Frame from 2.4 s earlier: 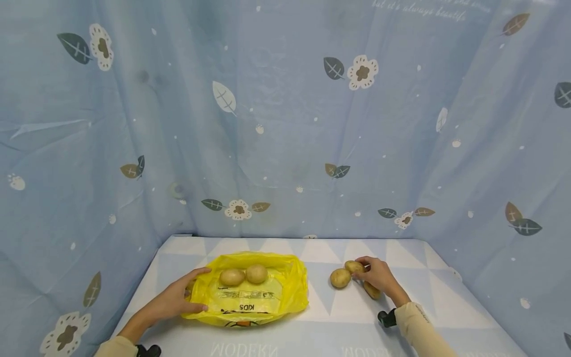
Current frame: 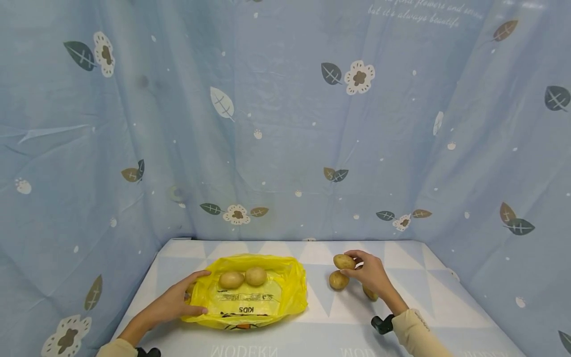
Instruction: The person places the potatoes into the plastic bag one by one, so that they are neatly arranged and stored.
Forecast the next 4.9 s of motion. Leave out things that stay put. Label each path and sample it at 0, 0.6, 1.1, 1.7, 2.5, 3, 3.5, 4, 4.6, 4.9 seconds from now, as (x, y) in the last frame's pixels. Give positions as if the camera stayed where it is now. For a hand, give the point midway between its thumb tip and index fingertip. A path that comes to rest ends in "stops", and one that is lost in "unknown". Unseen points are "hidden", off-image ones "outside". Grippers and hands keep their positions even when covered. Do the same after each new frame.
yellow-brown potato: (344, 262) (336, 263) (331, 264) (320, 266) (303, 270) (287, 274) (275, 277) (263, 280) (253, 285) (249, 288)
right hand: (341, 264) (332, 265) (327, 267) (315, 269) (298, 273) (282, 276) (271, 279) (259, 283) (246, 288) (242, 291)

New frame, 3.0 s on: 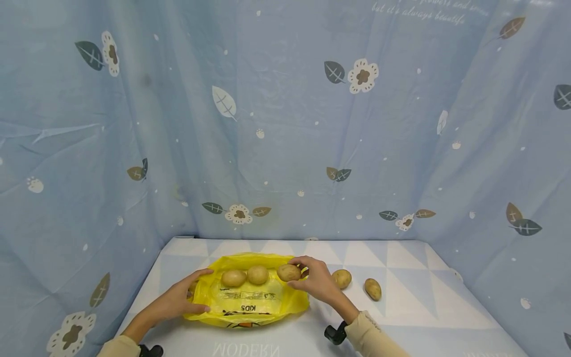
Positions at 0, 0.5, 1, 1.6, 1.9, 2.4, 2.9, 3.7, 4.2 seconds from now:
yellow-brown potato: (289, 273) (277, 276) (265, 278) (255, 283) (251, 287) (242, 292) (236, 295) (229, 297) (230, 297)
right hand: (284, 275) (273, 278) (261, 282) (248, 286) (244, 290) (236, 294) (229, 299) (222, 300) (239, 287)

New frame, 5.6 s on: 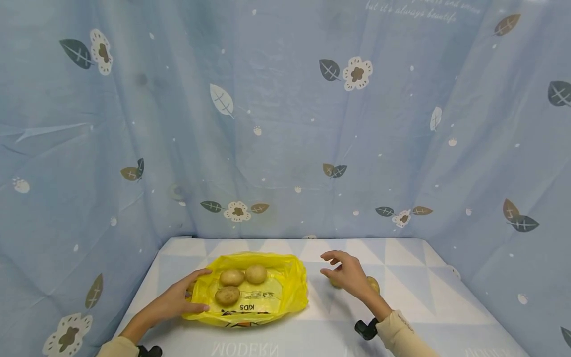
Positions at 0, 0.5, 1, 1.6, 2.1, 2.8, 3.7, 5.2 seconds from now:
round yellow-brown potato: (336, 281) (336, 281) (339, 277) (339, 277) (340, 278) (339, 276) (329, 267) (305, 263)
right hand: (319, 265) (333, 269) (336, 274) (336, 279) (336, 280) (334, 278) (324, 270) (299, 265)

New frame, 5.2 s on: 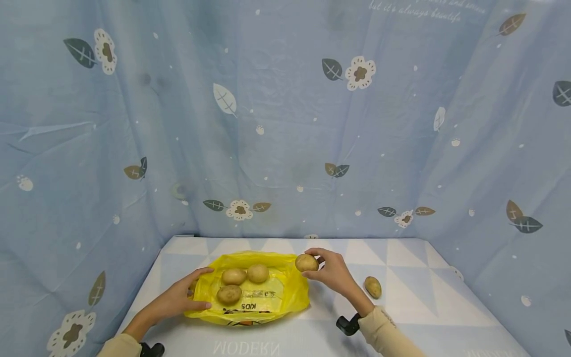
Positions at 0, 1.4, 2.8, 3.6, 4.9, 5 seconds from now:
round yellow-brown potato: (307, 263) (291, 267) (270, 280) (257, 289) (254, 293) (253, 293)
right hand: (300, 264) (285, 269) (263, 283) (251, 292) (246, 296) (246, 295)

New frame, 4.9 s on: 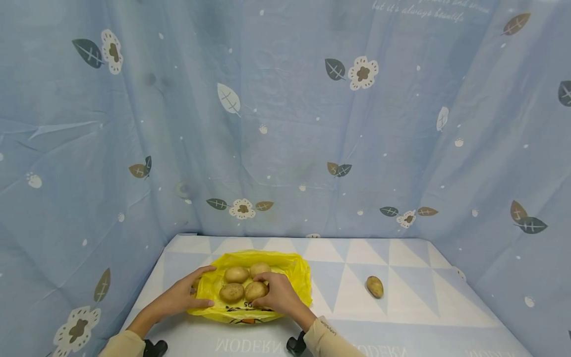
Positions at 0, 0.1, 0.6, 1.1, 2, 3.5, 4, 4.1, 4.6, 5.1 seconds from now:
oblong yellow-brown potato: (375, 287) (375, 287) (375, 287) (375, 287) hidden (375, 286) (374, 286) (374, 286) (373, 283) (365, 276)
right hand: (249, 294) (249, 293) (259, 282) (291, 269) (348, 273) (371, 283) (370, 285) (370, 286) (368, 283) (362, 277)

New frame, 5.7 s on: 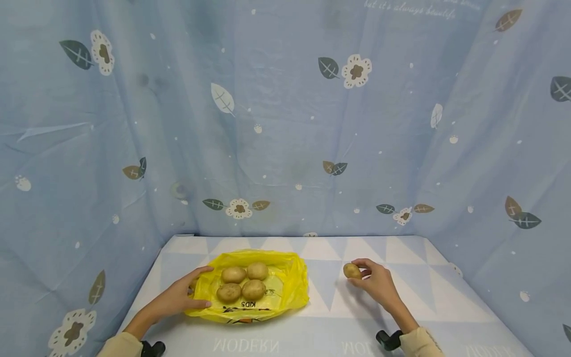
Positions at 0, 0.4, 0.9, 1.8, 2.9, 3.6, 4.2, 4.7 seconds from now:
oblong yellow-brown potato: (352, 272) (348, 271) (341, 269) (329, 269) (309, 273) (295, 276) (286, 279) (282, 283)
right hand: (348, 272) (344, 272) (337, 271) (324, 270) (304, 274) (290, 277) (281, 281) (277, 285)

